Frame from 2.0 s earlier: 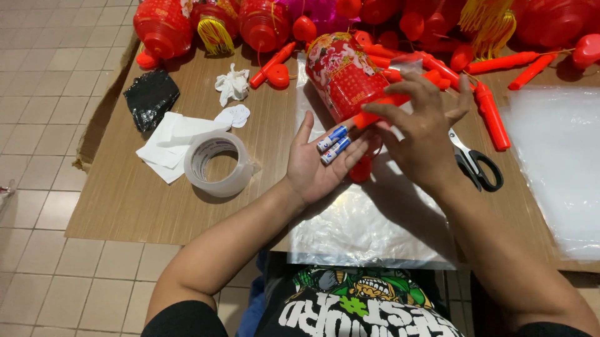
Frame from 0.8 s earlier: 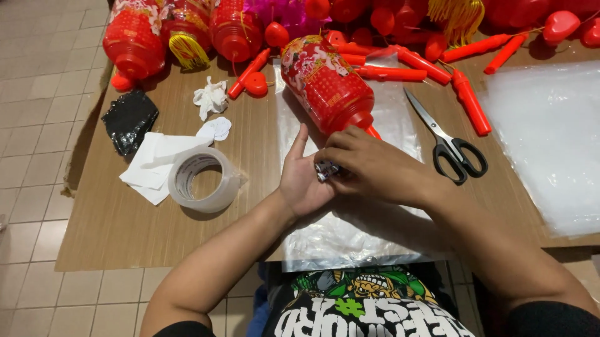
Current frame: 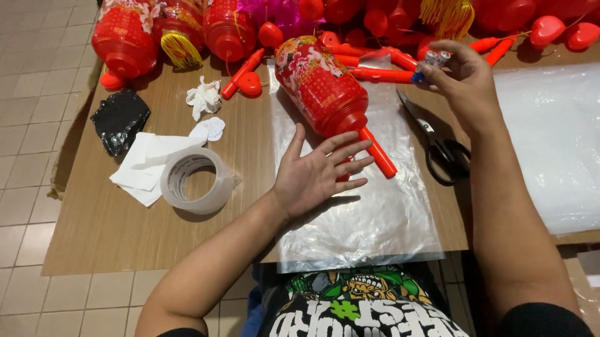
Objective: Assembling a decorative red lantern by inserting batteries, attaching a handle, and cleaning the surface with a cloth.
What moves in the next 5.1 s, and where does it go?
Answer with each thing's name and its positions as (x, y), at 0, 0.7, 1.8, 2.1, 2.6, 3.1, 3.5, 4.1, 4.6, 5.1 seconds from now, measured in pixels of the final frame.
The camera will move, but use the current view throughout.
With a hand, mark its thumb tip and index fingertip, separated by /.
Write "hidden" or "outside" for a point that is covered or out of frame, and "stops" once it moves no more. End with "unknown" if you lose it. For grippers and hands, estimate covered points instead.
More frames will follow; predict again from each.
bunch of blue and silver batteries: (429, 67) (436, 83) stops
red printed plastic lantern: (321, 86) (321, 86) (321, 86) (321, 86) (321, 86) (321, 86) (321, 86) (326, 82) (291, 92) (295, 90)
red tube handle: (378, 154) (378, 154) (378, 154) (378, 154) (378, 154) (402, 130) (395, 123) (361, 144) (361, 132) (357, 135)
small red handle cap: hidden hidden hidden hidden hidden (288, 198) (304, 213) (313, 138) (314, 119) (314, 130)
red plastic heart ornament: (342, 171) (342, 171) (342, 171) (342, 171) (342, 171) (342, 171) (342, 171) (341, 160) (291, 163) (293, 160)
left hand: (302, 123)/(359, 135) (296, 119)/(356, 130) (293, 117)/(353, 129) (290, 116)/(352, 126) (333, 162)/(343, 154) (301, 180)/(325, 174) (303, 196)/(308, 198) (325, 152)/(329, 147) (303, 123)/(303, 124) (306, 126)/(307, 138)
right hand: (422, 69)/(429, 51) (430, 86)/(435, 68) (438, 87)/(455, 67) (434, 90)/(452, 69) (392, 119)/(403, 108) (398, 136)/(413, 134) (396, 127)/(397, 122) (363, 138)/(352, 137) (364, 142)/(356, 120) (359, 149)/(351, 126)

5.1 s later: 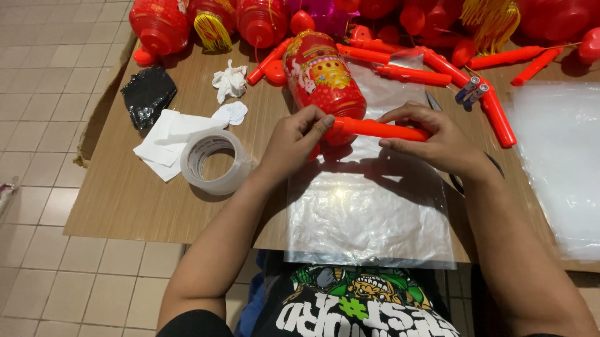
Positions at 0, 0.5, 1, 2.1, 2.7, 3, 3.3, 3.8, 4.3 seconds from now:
red printed plastic lantern: (323, 82) (331, 79) (324, 81) (337, 79) (344, 77) stops
red tube handle: (386, 131) (383, 129) (380, 133) (379, 136) (378, 140) (379, 140) (378, 141) stops
small red handle cap: (337, 124) (332, 123) (337, 133) (330, 126) (330, 133) (329, 132) (328, 135) stops
red plastic heart ornament: (314, 152) (320, 154) (316, 161) (324, 148) (330, 150) (328, 147) (329, 151) (328, 154) hidden
left hand: (331, 119)/(330, 131) (336, 124)/(338, 116) (335, 122)/(332, 139) (343, 135)/(342, 117) (342, 135)/(341, 125) (345, 142)/(343, 119) (343, 143)/(343, 128) (347, 147)/(346, 130) (349, 147)/(349, 128)
right hand: (382, 148)/(377, 124) (380, 142)/(374, 121) (371, 145)/(366, 122) (384, 131)/(374, 145) (383, 132)/(379, 154) (384, 133)/(381, 153) (384, 131)/(378, 156) (388, 133)/(376, 154) (391, 134)/(373, 149)

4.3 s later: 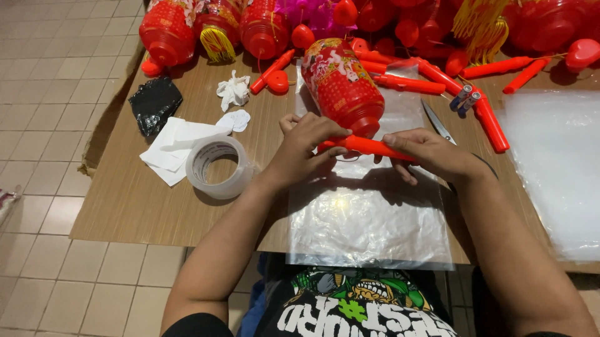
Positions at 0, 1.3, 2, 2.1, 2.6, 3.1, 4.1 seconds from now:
red printed plastic lantern: (342, 86) (340, 89) (350, 85) (351, 82) (355, 85) stops
red tube handle: (379, 148) (397, 126) (388, 117) (388, 117) (353, 127) (341, 167) (344, 169)
small red handle cap: (330, 143) (355, 154) (404, 160) (405, 157) hidden hidden hidden
red plastic heart ornament: hidden (337, 174) (380, 177) (385, 174) (402, 184) (416, 154) (416, 154)
crumpled white tissue: (233, 91) (233, 91) (237, 96) (238, 93) (244, 51) (364, 168) hidden
left hand: (348, 151)/(348, 133) (362, 162)/(348, 159) (252, 75)/(252, 62) (249, 92)/(250, 77) (254, 62)/(255, 47) (358, 185)/(366, 167) (333, 168)/(333, 154)
right hand: (388, 138)/(371, 154) (380, 145)/(375, 129) (392, 121)/(379, 128) (390, 124)/(378, 126) (375, 152)/(362, 131) (356, 185)/(359, 165) (358, 184)/(363, 169)

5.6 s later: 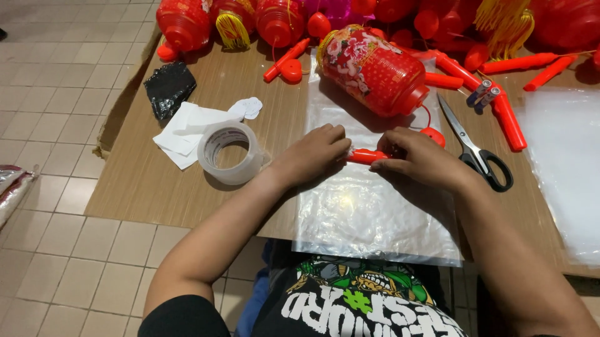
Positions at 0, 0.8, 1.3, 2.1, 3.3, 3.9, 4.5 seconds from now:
red printed plastic lantern: (372, 72) (372, 72) (372, 72) (372, 72) (372, 72) (364, 82) (358, 84)
red tube handle: (362, 156) (372, 153) (372, 150) (357, 148) (362, 124) (342, 138) (346, 108)
red plastic heart ornament: (432, 139) (432, 139) (432, 139) (432, 139) hidden (378, 150) hidden
crumpled white tissue: (349, 152) (362, 155) (362, 155) (336, 147) (332, 112) (365, 145) (366, 134)
left hand: (347, 161)/(344, 155) (359, 157)/(360, 154) (361, 157)/(362, 153) (336, 150)/(338, 143) (335, 114)/(332, 108) (370, 156)/(373, 139) (376, 173)/(384, 152)
right hand: (375, 169)/(380, 155) (377, 153)/(374, 145) (373, 155)/(370, 145) (381, 154)/(379, 142) (388, 130)/(375, 123) (371, 133)/(352, 141) (377, 133)/(349, 127)

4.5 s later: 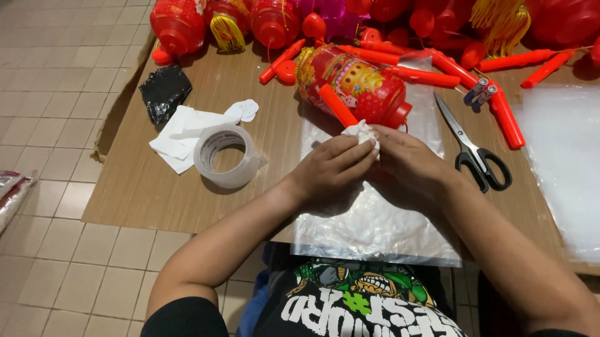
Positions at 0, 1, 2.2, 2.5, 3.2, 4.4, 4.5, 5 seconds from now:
red printed plastic lantern: (352, 85) (344, 80) (344, 80) (344, 80) (339, 81) (348, 80) (350, 77) (359, 72)
red tube handle: (341, 110) (393, 95) (405, 113) (403, 110) (396, 115) (412, 115) (405, 125) (379, 153)
small red handle cap: hidden hidden (357, 130) (357, 131) (345, 129) (368, 141) (378, 162) (390, 169)
red plastic heart ornament: hidden (373, 161) (359, 155) (354, 154) (345, 151) (352, 150) (361, 149) (393, 140)
crumpled white tissue: (362, 136) (360, 140) (344, 133) (345, 136) (327, 124) (323, 122) (321, 116) (360, 148)
left hand: (373, 175)/(381, 154) (370, 169)/(371, 142) (348, 136)/(351, 127) (354, 145)/(352, 128) (319, 110)/(330, 113) (327, 122)/(328, 117) (321, 120)/(325, 112) (356, 154)/(358, 146)
right hand: (373, 134)/(345, 129) (369, 131)/(366, 101) (377, 130)/(376, 112) (388, 122)/(375, 114) (386, 121)/(382, 108) (389, 125)/(383, 118) (384, 138)/(376, 130) (372, 167)/(360, 153)

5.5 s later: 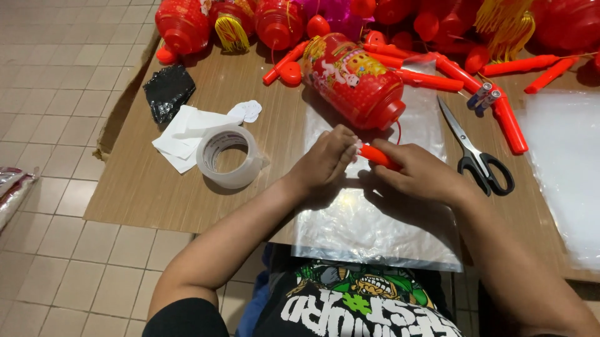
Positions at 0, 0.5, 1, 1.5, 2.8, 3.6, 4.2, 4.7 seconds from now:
red printed plastic lantern: (353, 81) (353, 80) (353, 80) (339, 83) stops
red tube handle: (380, 158) (448, 154) stops
red plastic heart ornament: (393, 152) (391, 161) (390, 159) hidden hidden (369, 162) stops
crumpled white tissue: (357, 148) (328, 125) (326, 122) (373, 166) (368, 170) (362, 162) (361, 162) (368, 161)
left hand: (352, 149)/(355, 148) (325, 128)/(328, 123) (324, 125)/(322, 120) (365, 177)/(371, 165) (370, 175)/(377, 162) (358, 169)/(367, 157) (366, 167)/(362, 161) (370, 162)/(371, 154)
right hand: (378, 171)/(364, 155) (424, 107)/(437, 89) (390, 165)/(405, 147) (363, 180)/(367, 150) (367, 181)/(366, 151) (367, 179)/(368, 152) stops

